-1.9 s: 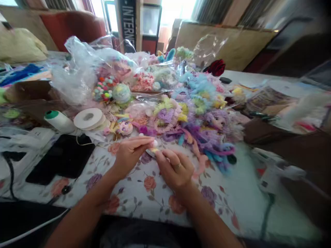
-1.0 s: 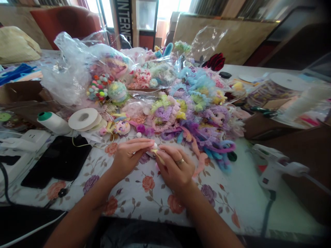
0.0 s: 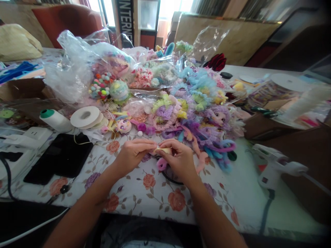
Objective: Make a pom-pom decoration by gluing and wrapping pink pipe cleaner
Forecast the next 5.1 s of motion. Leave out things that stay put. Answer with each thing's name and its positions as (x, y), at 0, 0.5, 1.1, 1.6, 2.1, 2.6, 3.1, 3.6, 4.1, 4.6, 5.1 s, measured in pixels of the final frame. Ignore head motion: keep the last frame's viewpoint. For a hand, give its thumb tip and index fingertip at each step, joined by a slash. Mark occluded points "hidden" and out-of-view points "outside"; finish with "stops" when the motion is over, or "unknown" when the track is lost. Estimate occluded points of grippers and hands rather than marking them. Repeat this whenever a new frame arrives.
left hand: (152, 149)/(159, 147) (157, 153)/(158, 142) (155, 151)/(156, 145) (156, 156)/(155, 148) (157, 157)/(155, 152) (158, 157)/(158, 139) (155, 151)/(157, 148) (159, 156)/(158, 138) (158, 152)/(157, 148) (158, 153)/(159, 146) (160, 156)/(160, 138)

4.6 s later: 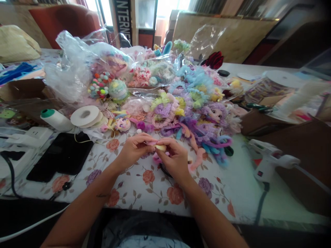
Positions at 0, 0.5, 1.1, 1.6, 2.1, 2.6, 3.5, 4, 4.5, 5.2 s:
pink and yellow pipe cleaner decoration with white pom-pom: (160, 147) (159, 147) (153, 146) (155, 144) (155, 148) (157, 145) stops
white ribbon spool: (85, 116) (85, 116) (85, 116) (85, 116) (85, 116) (85, 116) (85, 116) (83, 115) (78, 128) (78, 128)
left hand: (156, 148)/(157, 142) (159, 151)/(158, 134) (150, 137)/(152, 133) (153, 142)/(153, 138) (157, 150)/(159, 143) (133, 148)/(129, 131) (116, 134)/(105, 128) (122, 126)/(113, 114) (138, 129)/(138, 123) (151, 138)/(153, 137)

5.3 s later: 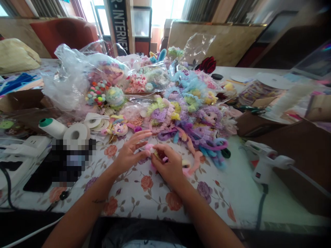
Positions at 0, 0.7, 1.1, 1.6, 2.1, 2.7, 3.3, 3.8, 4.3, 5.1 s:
pink and yellow pipe cleaner decoration with white pom-pom: (152, 151) (151, 151) (152, 150) (152, 150) (151, 150) (145, 145) (146, 150) (149, 152) (143, 148) (146, 149)
white hot glue gun: (266, 159) (266, 159) (266, 159) (266, 159) (266, 159) (266, 159) (266, 159) (268, 157) (185, 155) (169, 156)
left hand: (151, 151)/(153, 136) (147, 142)/(151, 141) (152, 151)/(152, 143) (151, 147)/(150, 141) (150, 146)/(151, 142) (140, 137)/(139, 133) (131, 132)/(127, 128) (139, 138)/(137, 134) (137, 136)/(137, 132) (142, 140)/(142, 134)
right hand: (153, 154)/(152, 150) (153, 149)/(153, 146) (155, 148)/(154, 145) (155, 149)/(153, 148) (152, 150)/(153, 150) (149, 151)/(148, 151) (228, 155)/(222, 155) (251, 164)/(267, 171) (169, 165)/(166, 161) (159, 164)/(158, 168)

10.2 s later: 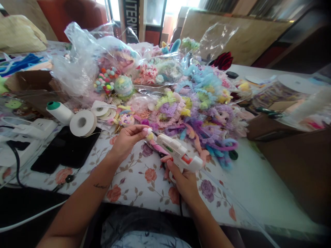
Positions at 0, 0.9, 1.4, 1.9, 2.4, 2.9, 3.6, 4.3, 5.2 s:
pink and yellow pipe cleaner decoration with white pom-pom: (153, 141) (151, 141) (152, 142) (153, 145) (156, 147) (155, 145) (154, 146) (158, 147) (160, 147)
white hot glue gun: (179, 152) (178, 153) (180, 153) (236, 158) (277, 162) stops
left hand: (148, 131)/(148, 127) (148, 130)/(147, 126) (145, 127)/(143, 123) (143, 128)/(141, 123) (147, 131)/(146, 127) (151, 132)/(151, 128) (153, 135)/(153, 131) (155, 136)/(156, 132) (154, 138)/(158, 135)

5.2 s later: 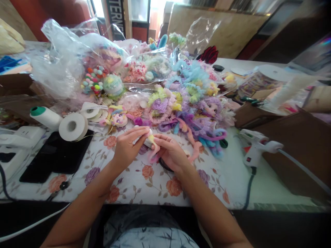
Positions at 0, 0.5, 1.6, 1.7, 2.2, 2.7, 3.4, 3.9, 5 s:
left hand: (147, 135)/(151, 131) (147, 135)/(152, 131) (147, 137)/(153, 136) (147, 137)/(153, 136) (147, 139)/(155, 138) (145, 137)/(147, 133) (150, 139)/(152, 138) (154, 145)/(152, 142) (153, 145)/(153, 141)
right hand: (153, 138)/(151, 137) (154, 138)/(151, 137) (154, 140)/(153, 140) (154, 140)/(153, 141) (156, 139)/(155, 145) (150, 143)/(155, 139) (153, 140)/(157, 144) (152, 141)/(156, 146) (154, 138)/(159, 145)

